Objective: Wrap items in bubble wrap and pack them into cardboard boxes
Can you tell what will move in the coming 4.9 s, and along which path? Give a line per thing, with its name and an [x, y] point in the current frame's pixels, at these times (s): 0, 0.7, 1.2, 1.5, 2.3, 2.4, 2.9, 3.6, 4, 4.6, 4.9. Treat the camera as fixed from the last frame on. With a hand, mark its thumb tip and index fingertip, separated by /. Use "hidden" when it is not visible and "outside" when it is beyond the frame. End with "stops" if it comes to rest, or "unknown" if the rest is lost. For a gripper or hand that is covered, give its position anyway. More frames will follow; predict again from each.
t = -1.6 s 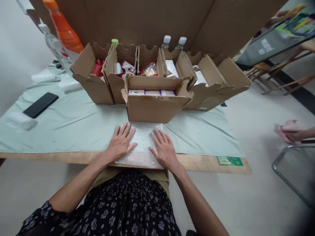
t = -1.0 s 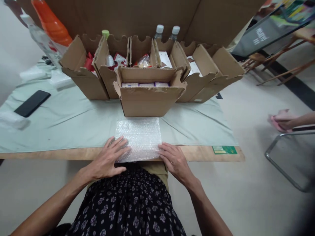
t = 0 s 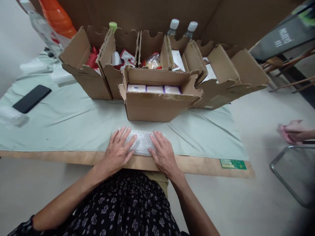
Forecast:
large bubble wrap sheet: [141, 143] [141, 146] [152, 134] [164, 78] [164, 86] [161, 86] [145, 123] [69, 122] [45, 119] [37, 72] [56, 55]
cardboard box with white and purple cartons: [157, 98] [157, 98] [157, 98] [157, 98] [157, 98] [157, 98] [146, 125] [77, 128] [55, 123] [48, 83] [64, 67]
left hand: [131, 149]/[134, 137] [127, 146]/[126, 128] [118, 131]/[118, 131] [132, 73]/[134, 74] [149, 89]/[140, 87] [132, 88]/[127, 74] [123, 135]/[103, 109] [74, 150]/[29, 140] [68, 150]/[6, 149] [70, 102]/[15, 96] [81, 89]/[43, 76]
right hand: [151, 147]/[150, 136] [159, 144]/[158, 144] [187, 137]/[193, 122] [196, 74]/[193, 72] [194, 79]/[189, 92] [218, 81]/[206, 85] [167, 134]/[177, 112] [105, 119]/[109, 97] [81, 104]/[86, 87] [92, 117]/[89, 108] [93, 116]/[89, 110]

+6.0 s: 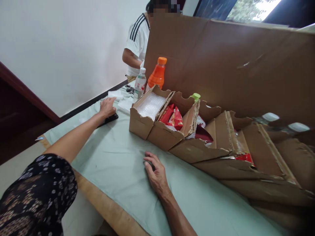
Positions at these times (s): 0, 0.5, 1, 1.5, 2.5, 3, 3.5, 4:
black smartphone: [109, 119] [107, 118] [112, 140] [111, 136] [107, 118] stops
left hand: [116, 109]/[116, 100] [110, 122]/[108, 108] [116, 145]/[109, 123] [114, 142]/[105, 121] [120, 128]/[116, 113] [139, 167]/[143, 156] [137, 206]/[141, 190] outside/[163, 211]
right hand: [146, 162]/[142, 160] [145, 162]/[141, 160] [144, 169]/[140, 166] [148, 174]/[144, 170] [150, 173]/[145, 170] [140, 188]/[137, 176] outside outside

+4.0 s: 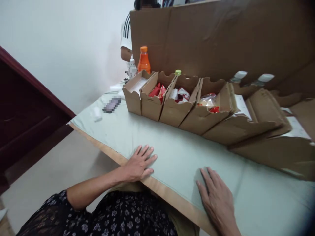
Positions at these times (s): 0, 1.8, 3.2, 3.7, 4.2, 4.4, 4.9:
cardboard box with red and pink snack packets: hidden outside [220, 152] [223, 151] [227, 149] [221, 147] [235, 153]
bunch of small bubble wrap pieces: hidden hidden [185, 150] [187, 154] [228, 138] [306, 166] [168, 168]
left hand: [151, 171]/[156, 157] [145, 171]/[154, 161] [179, 155]/[178, 150] unknown
right hand: [199, 182]/[200, 170] outside unknown

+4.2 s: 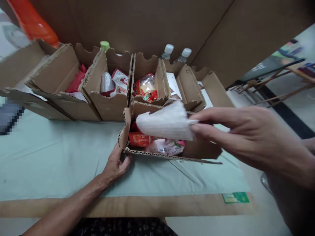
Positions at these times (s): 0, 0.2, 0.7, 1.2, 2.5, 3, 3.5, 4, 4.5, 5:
cardboard box with red and pink snack packets: [167, 134] [162, 136] [169, 155] [169, 144] [239, 149] stops
bunch of small bubble wrap pieces: [166, 123] [216, 139] [121, 176] [123, 154] [133, 153] [135, 149] [136, 144] [130, 144] stops
left hand: [130, 154]/[130, 141] [127, 155]/[123, 138] [113, 196]/[121, 174] [129, 163]/[126, 149] [141, 155]/[138, 146] [131, 151]/[134, 142] [130, 147]/[131, 140] [127, 147]/[128, 135] [128, 148]/[127, 139] [126, 145]/[127, 133]
right hand: [188, 126]/[186, 132] [276, 169]/[256, 166] [156, 230]/[151, 221] [192, 155]/[203, 141] [213, 110]/[206, 111] unknown

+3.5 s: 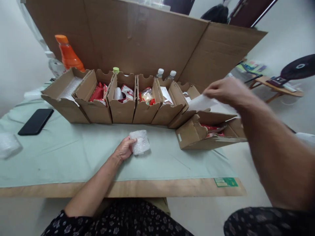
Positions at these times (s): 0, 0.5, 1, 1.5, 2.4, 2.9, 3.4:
bunch of small bubble wrap pieces: [140, 142] [136, 142] [138, 141] [136, 140] [132, 137] [132, 137] [128, 130]
left hand: [138, 139]/[138, 135] [136, 138]/[135, 132] [137, 139]/[135, 135] [135, 138]/[133, 131] [131, 132]/[131, 132] [131, 132]/[131, 131] [124, 127]/[127, 125]
right hand: [202, 93]/[205, 98] [145, 149]/[141, 148] unknown

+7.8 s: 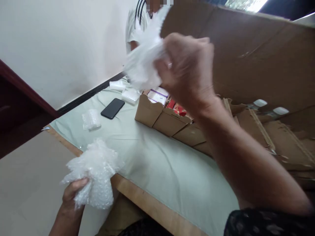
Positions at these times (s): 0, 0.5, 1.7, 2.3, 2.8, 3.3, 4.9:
large bubble wrap sheet: [145, 59] [126, 110] [131, 116] stops
bunch of small bubble wrap pieces: [94, 174] [65, 162] [112, 113] [109, 115] stops
left hand: [86, 177]/[81, 176] [60, 164]/[52, 153] [117, 100]/[117, 97] [103, 118]/[96, 105] unknown
right hand: [160, 58]/[152, 58] [131, 132]/[129, 128] [112, 141]/[111, 131] [108, 146]/[105, 138] [157, 211]/[154, 206] outside unknown

